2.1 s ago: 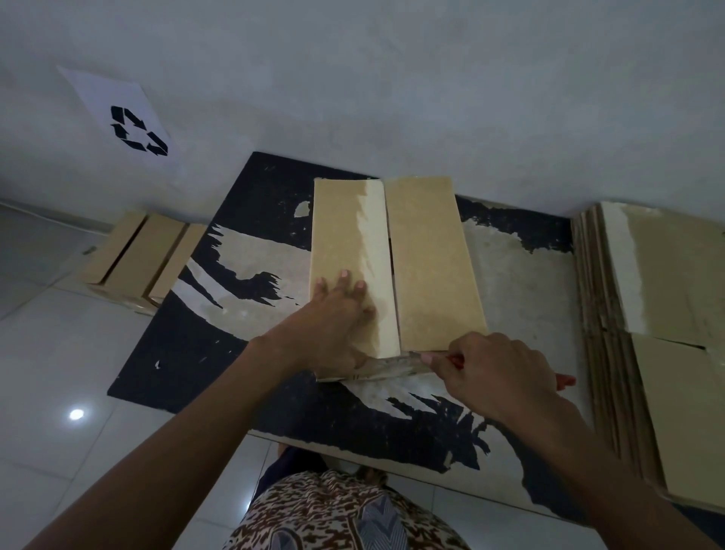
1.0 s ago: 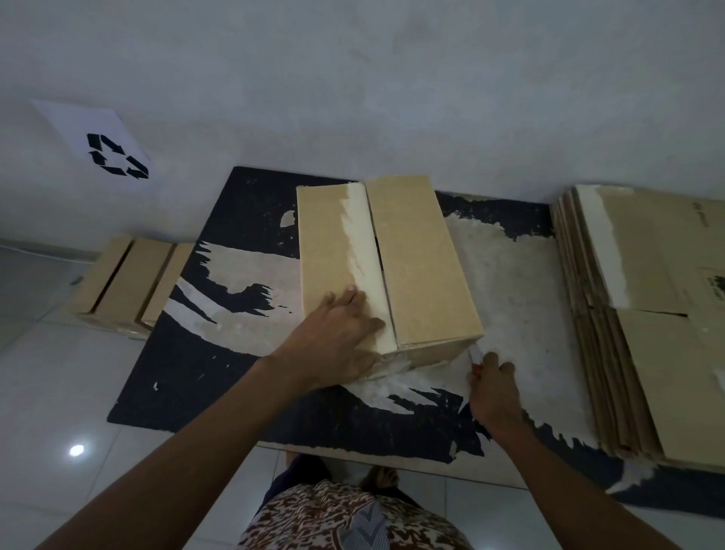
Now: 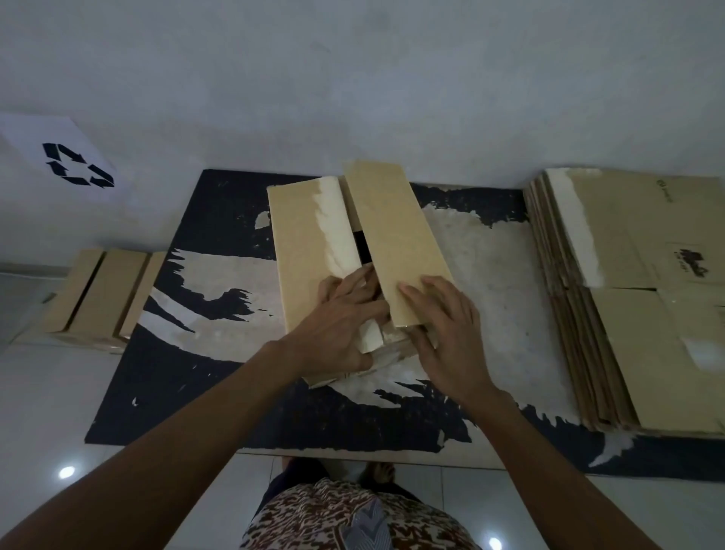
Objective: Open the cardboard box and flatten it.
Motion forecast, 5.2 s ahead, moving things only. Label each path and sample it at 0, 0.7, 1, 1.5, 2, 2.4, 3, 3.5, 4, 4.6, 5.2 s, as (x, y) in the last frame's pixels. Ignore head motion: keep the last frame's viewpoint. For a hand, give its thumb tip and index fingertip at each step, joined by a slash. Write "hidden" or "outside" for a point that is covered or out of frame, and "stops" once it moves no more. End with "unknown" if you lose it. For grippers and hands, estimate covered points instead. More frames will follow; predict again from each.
cardboard box with torn white patches: (360, 266) (354, 269) (352, 272) (347, 277) (346, 283) (347, 297) (347, 288) (349, 283) (317, 264) (272, 276) (229, 278)
red utility knife: (467, 373) (481, 383) stops
left hand: (378, 356)/(383, 327) (233, 341)/(218, 299) (247, 350)/(246, 319) (323, 275)/(316, 278) (343, 362)/(347, 353) (349, 307)/(363, 304) (375, 196)/(367, 174) (390, 189)/(376, 179) (417, 245)/(422, 245) (190, 213)/(219, 225) (163, 227)/(200, 232)
right hand: (407, 320)/(406, 281) (494, 297)/(551, 273) (471, 292)/(454, 333) (483, 283)/(463, 310) (422, 321)/(438, 311) (413, 307)/(439, 250) (414, 306)/(442, 255) (410, 290)/(442, 254) (488, 305)/(484, 302) (348, 309)/(354, 336) (213, 261)/(268, 229)

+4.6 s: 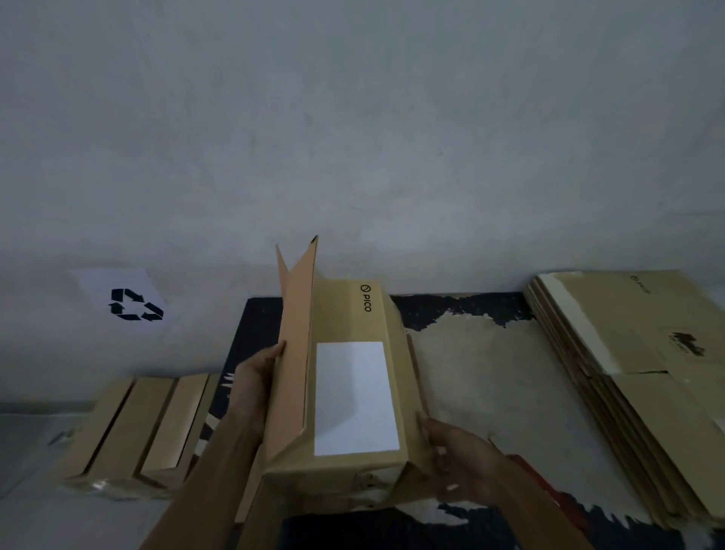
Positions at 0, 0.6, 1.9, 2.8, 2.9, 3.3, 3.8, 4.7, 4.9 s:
cardboard box with torn white patches: (346, 391) (326, 397) (351, 384) (364, 418) stops
left hand: (286, 345)/(306, 352) (262, 358)/(289, 359) (319, 458)/(295, 343) (293, 364)/(295, 373) (284, 374)/(275, 372) (312, 412)/(313, 379) (337, 469)/(328, 443) (337, 485)/(332, 466) (333, 403)/(325, 387)
right hand: (415, 416)/(417, 444) (316, 384)/(349, 352) (393, 382)/(394, 408) (415, 374)/(442, 367) (416, 385)/(451, 369) (354, 430)/(372, 396) (351, 480)/(371, 439) (365, 398)/(379, 371) (363, 398)/(379, 370)

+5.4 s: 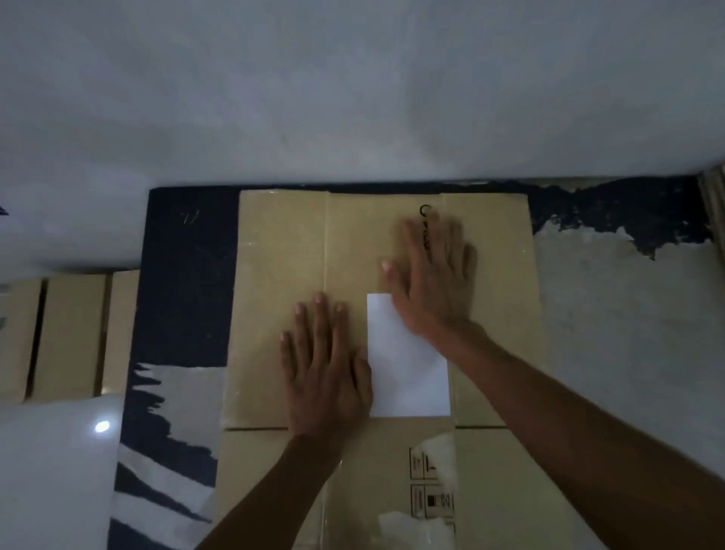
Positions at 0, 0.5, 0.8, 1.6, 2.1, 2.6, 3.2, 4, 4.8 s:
cardboard box with torn white patches: (387, 403) (387, 403) (387, 403) (384, 407) (383, 444) outside outside outside outside
left hand: (357, 352)/(332, 306) (359, 237)/(343, 195) (360, 237)/(343, 196) (265, 360)/(216, 359) (243, 434)/(250, 427) outside outside outside outside
right hand: (389, 265)/(409, 225) (382, 241)/(403, 201) (400, 253)/(437, 205) (497, 364)/(564, 335) (531, 416)/(539, 393) outside outside outside outside

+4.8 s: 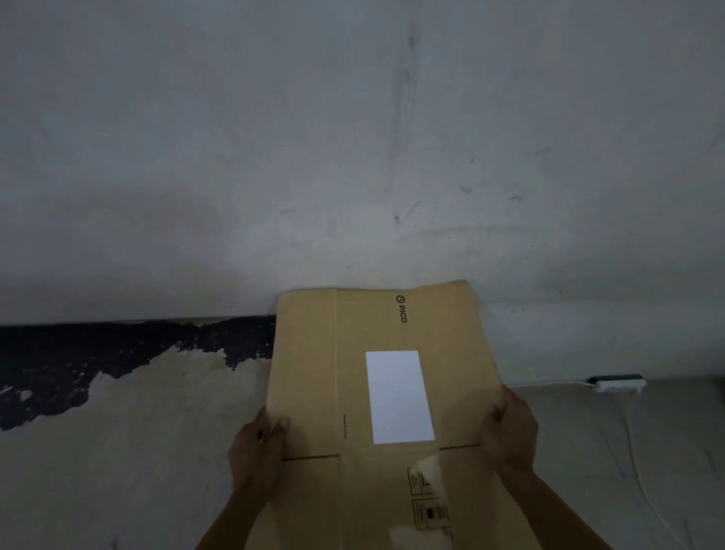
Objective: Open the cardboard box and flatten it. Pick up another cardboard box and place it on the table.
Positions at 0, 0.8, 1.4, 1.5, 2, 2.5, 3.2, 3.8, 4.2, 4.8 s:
cardboard box with torn white patches: (391, 437) (400, 448) (381, 456) stops
left hand: (285, 419)/(271, 412) (309, 414)/(254, 397) (152, 516)/(149, 491) outside/(69, 543) outside outside outside outside outside outside
right hand: (498, 414)/(498, 396) (472, 406)/(509, 379) (308, 461)/(305, 435) (244, 503)/(242, 476) outside outside outside outside outside outside

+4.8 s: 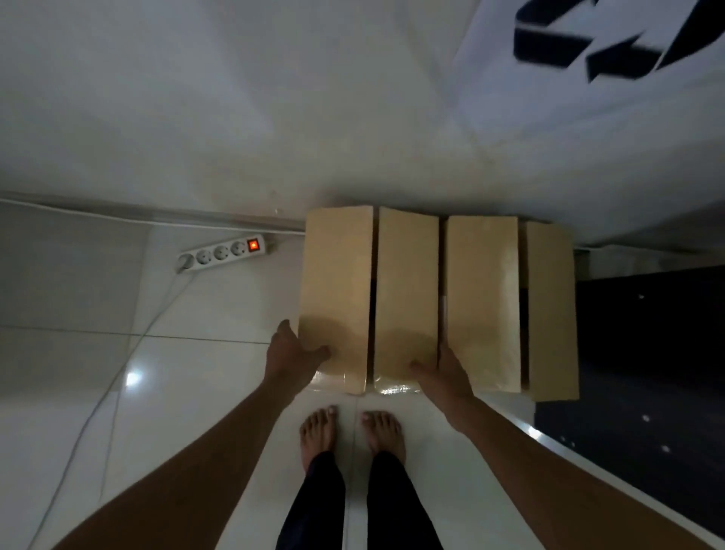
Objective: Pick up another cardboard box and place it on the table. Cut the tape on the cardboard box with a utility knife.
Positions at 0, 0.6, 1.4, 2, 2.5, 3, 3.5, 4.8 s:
taped cardboard box with white label: (372, 301) (384, 337) hidden hidden hidden hidden outside outside
left hand: (334, 348)/(295, 326) (333, 407)/(302, 380) unknown
right hand: (404, 363)/(428, 346) (417, 423)/(454, 396) unknown

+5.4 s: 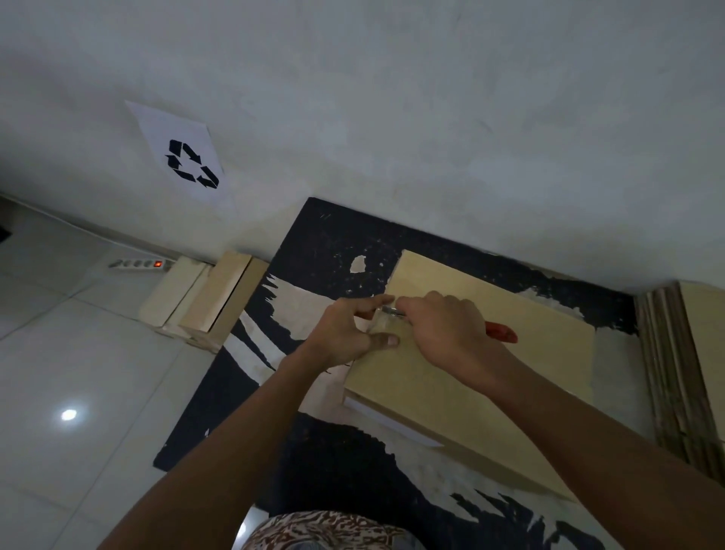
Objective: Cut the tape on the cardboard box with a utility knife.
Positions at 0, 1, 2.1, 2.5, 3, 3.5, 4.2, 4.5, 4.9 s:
red utility knife: (453, 324) (621, 406) (686, 468) (667, 485) (570, 494) outside (571, 488) (573, 484) (619, 500)
taped cardboard box with white label: (476, 365) (475, 365) (481, 367) (483, 366) (468, 350) (503, 351) stops
left hand: (398, 340)/(391, 296) (509, 357)/(506, 316) (522, 374)/(512, 327) (522, 380)/(517, 330) (480, 355)/(416, 294) (488, 365)/(469, 318) (473, 415)/(466, 320) stops
right hand: (410, 308)/(395, 304) (570, 379)/(551, 375) (627, 422)/(623, 432) (613, 445)/(609, 453) (559, 464)/(541, 419) (521, 471)/(508, 471) (542, 529)/(513, 480) (544, 526)/(516, 481) (581, 528)/(557, 485)

